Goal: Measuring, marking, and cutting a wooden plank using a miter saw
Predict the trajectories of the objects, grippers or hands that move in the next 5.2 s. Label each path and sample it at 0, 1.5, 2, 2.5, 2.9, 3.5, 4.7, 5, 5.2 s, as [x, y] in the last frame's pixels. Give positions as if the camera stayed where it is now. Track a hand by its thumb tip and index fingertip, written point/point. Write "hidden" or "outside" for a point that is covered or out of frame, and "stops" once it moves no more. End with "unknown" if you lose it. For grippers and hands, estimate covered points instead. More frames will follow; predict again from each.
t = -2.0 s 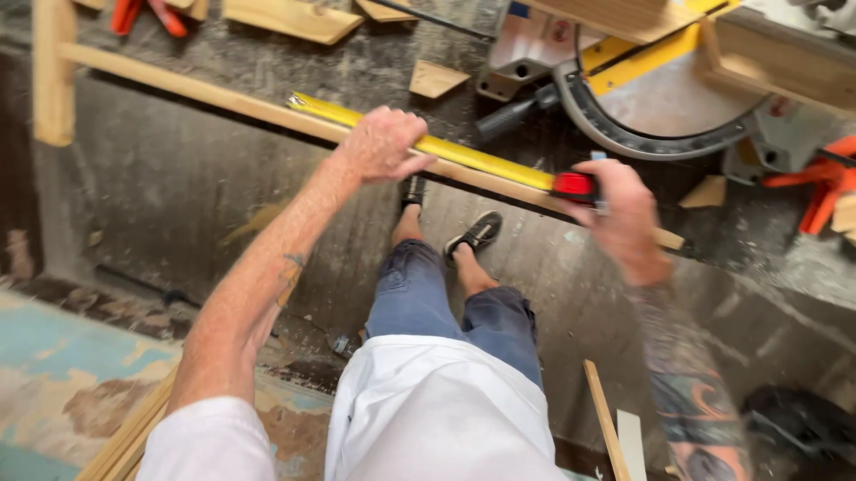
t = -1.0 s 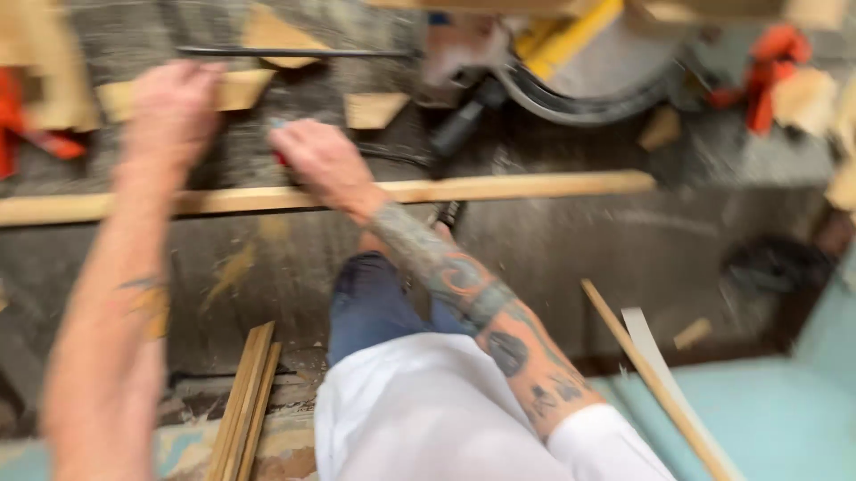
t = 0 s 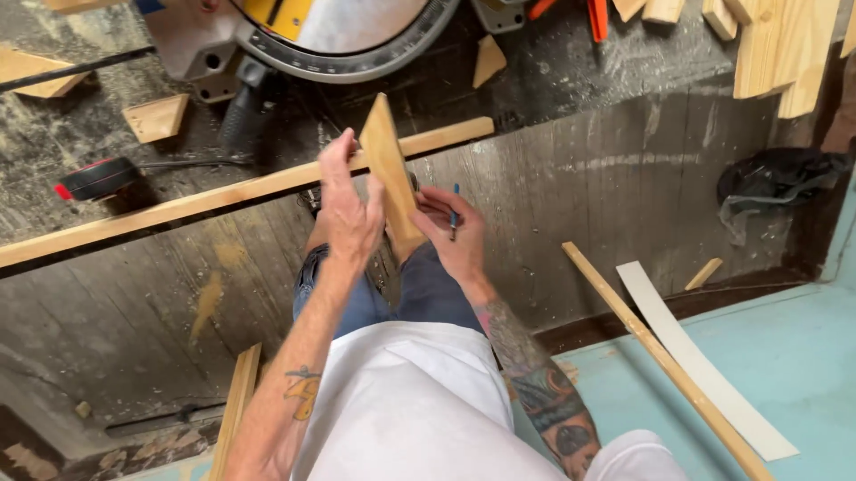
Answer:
long wooden plank: [234, 195] [234, 195] [234, 195] [234, 195] [234, 195] [234, 195] [211, 197] stops
blue pencil: [455, 212] [450, 157] [448, 155] [445, 154] [447, 156] [454, 159] [438, 131] [456, 146] [445, 139]
short angled wood piece: [391, 174] [408, 142] [407, 142] [407, 142] [408, 142] [409, 141] [339, 173] [353, 179] [360, 156]
left hand: [370, 171]/[359, 134] [406, 149]/[385, 109] [406, 150]/[385, 110] [407, 149]/[386, 109] [407, 148]/[387, 109] [408, 148]/[387, 109] [334, 168]/[341, 130] [351, 173]/[345, 127] [366, 188]/[350, 139]
right hand: [407, 212]/[424, 185] [437, 156]/[439, 155] [435, 151]/[439, 148] [430, 149]/[436, 146] [434, 150]/[439, 147] [438, 159]/[438, 155] [421, 128]/[419, 126] [430, 149]/[433, 136] [429, 156]/[428, 139]

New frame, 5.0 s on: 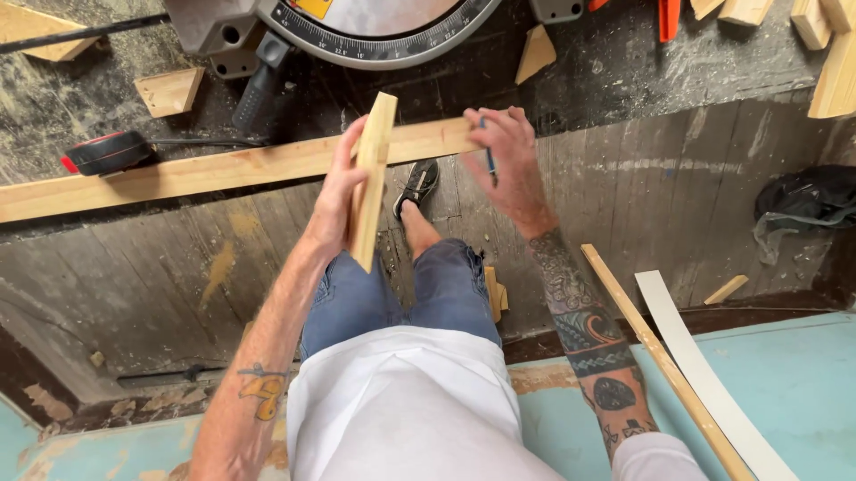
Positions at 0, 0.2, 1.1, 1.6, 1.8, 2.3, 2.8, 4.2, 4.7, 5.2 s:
long wooden plank: [221, 170] [225, 169] [224, 171] [228, 170] [229, 168] [229, 169] [175, 182] [259, 178] stops
blue pencil: [488, 151] [477, 140] [473, 145] [468, 141] [468, 139] [469, 140] [458, 142] [487, 162] [477, 160] [464, 158]
short angled wood piece: [372, 180] [382, 154] [364, 175] [364, 173] [364, 172] [365, 172] [356, 168] [379, 154] stops
left hand: [371, 174]/[369, 120] [386, 188]/[373, 133] [363, 162]/[370, 134] [365, 170]/[370, 133] [365, 170]/[369, 134] [368, 175]/[371, 134] [374, 174]/[370, 146] [387, 176]/[407, 126] [394, 172]/[409, 128] [397, 173]/[409, 129]
right hand: [459, 151]/[465, 138] [457, 156]/[458, 139] [444, 138]/[453, 134] [442, 133]/[452, 132] [444, 133]/[452, 132] [444, 133]/[453, 132] [435, 160]/[433, 138] [466, 142]/[467, 138] [456, 145]/[462, 139] [452, 148]/[458, 148]

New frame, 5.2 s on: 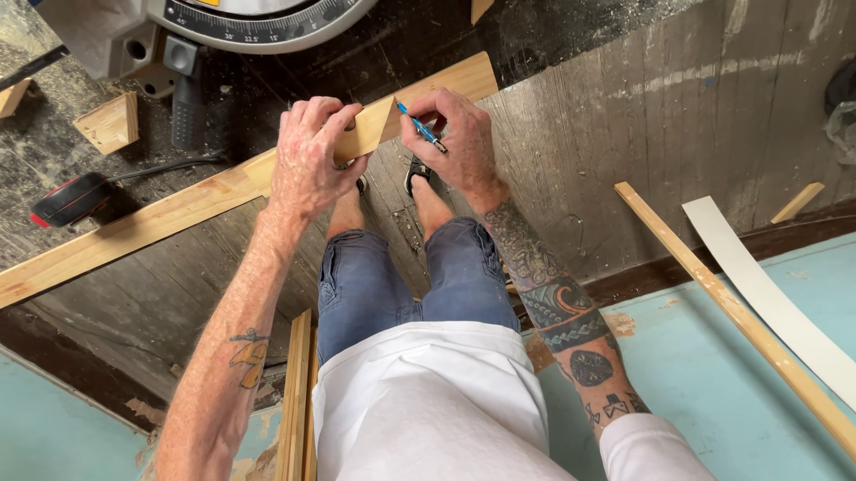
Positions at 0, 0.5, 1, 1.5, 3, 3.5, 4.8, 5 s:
blue pencil: [421, 127] [419, 126] [412, 124] [414, 130] [419, 128] [405, 170] [65, 129] [53, 116]
short angled wood piece: [334, 144] [336, 145] [335, 143] [338, 143] [335, 145] [337, 142] outside outside
left hand: [360, 158]/[356, 106] [358, 159]/[357, 106] [359, 158]/[359, 105] [360, 158]/[360, 106] [363, 159]/[360, 107] [364, 158]/[361, 105] outside [4, 219]/outside
right hand: [406, 119]/[412, 117] [405, 116]/[412, 115] [402, 115]/[411, 114] [404, 116]/[411, 117] [404, 112]/[411, 112] [387, 159]/[392, 160] [6, 167]/outside outside

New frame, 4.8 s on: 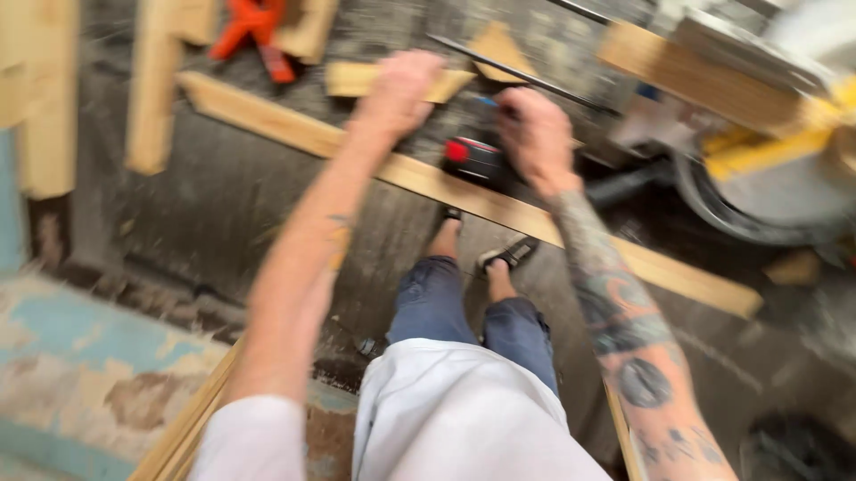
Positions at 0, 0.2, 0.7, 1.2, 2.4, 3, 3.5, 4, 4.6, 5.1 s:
long wooden plank: [448, 188] [448, 188] [444, 190] [526, 73] [507, 22] [473, 27] [471, 33] [471, 33] [434, 34] [446, 54]
DeWalt miter saw: [762, 140] [762, 140] [762, 140] [762, 140] [762, 140] [762, 140] [762, 140] outside outside outside
left hand: [423, 94]/[442, 70] [430, 126]/[435, 82] [405, 195]/[430, 170] [457, 48]/[492, 5] [753, 123]/[842, 95] [735, 109]/[813, 117] [738, 124]/[796, 123] [754, 118]/[807, 112] [751, 111]/[791, 109] [748, 120]/[789, 109]
right hand: [504, 122]/[497, 112] [513, 126]/[510, 116] [657, 288]/[670, 262] [809, 222]/outside [849, 188]/outside outside unknown

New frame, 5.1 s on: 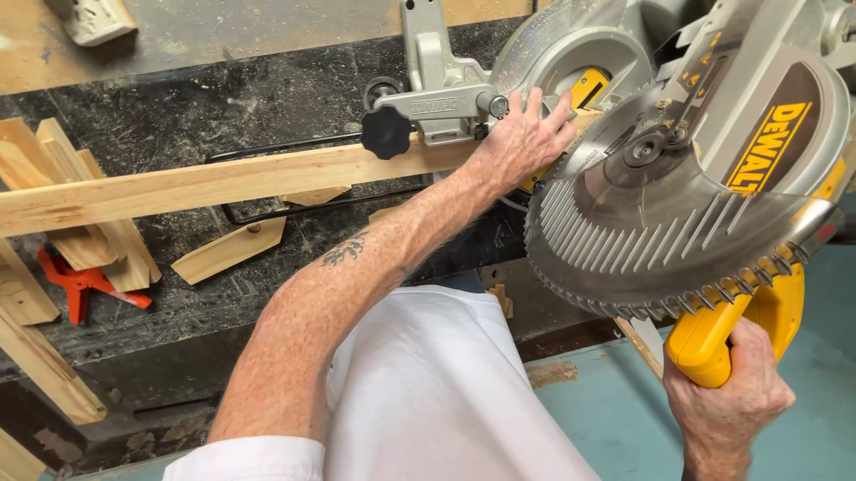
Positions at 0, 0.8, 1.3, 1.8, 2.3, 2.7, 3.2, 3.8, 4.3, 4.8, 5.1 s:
DeWalt miter saw: [675, 160] [675, 157] [672, 154] [672, 156] [677, 156] [677, 153] [683, 161] [665, 167] [692, 177] stops
left hand: [531, 132]/[554, 115] [531, 136]/[575, 112] [545, 129]/[567, 114] [540, 130]/[558, 114] [537, 130]/[548, 120] [542, 130]/[555, 115] [535, 107]/[532, 96] [525, 112]/[534, 101] stops
right hand: [695, 335]/[719, 324] [686, 333]/[708, 324] [688, 336]/[709, 325] [688, 335]/[708, 325] [694, 339]/[714, 326] [681, 325]/[705, 326] [689, 336]/[703, 326] [666, 336]/[711, 347] [687, 328]/[728, 374] [694, 333]/[740, 381] [685, 331]/[730, 376]

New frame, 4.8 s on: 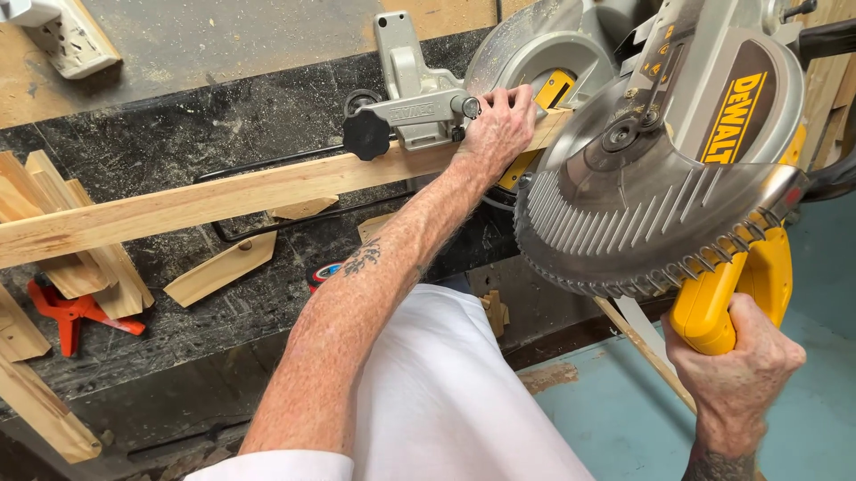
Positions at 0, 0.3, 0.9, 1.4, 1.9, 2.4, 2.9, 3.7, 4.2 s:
DeWalt miter saw: [655, 147] [651, 146] [644, 152] [642, 150] [642, 148] [640, 149] [635, 151] [627, 152] [613, 152]
right hand: [681, 304]/[727, 343] [672, 303]/[718, 340] [661, 309]/[703, 340] [654, 305]/[694, 338] [656, 308]/[693, 338] [650, 309]/[688, 337] [637, 309]/[677, 333] [627, 308]/[656, 329] [580, 283]/[601, 307]

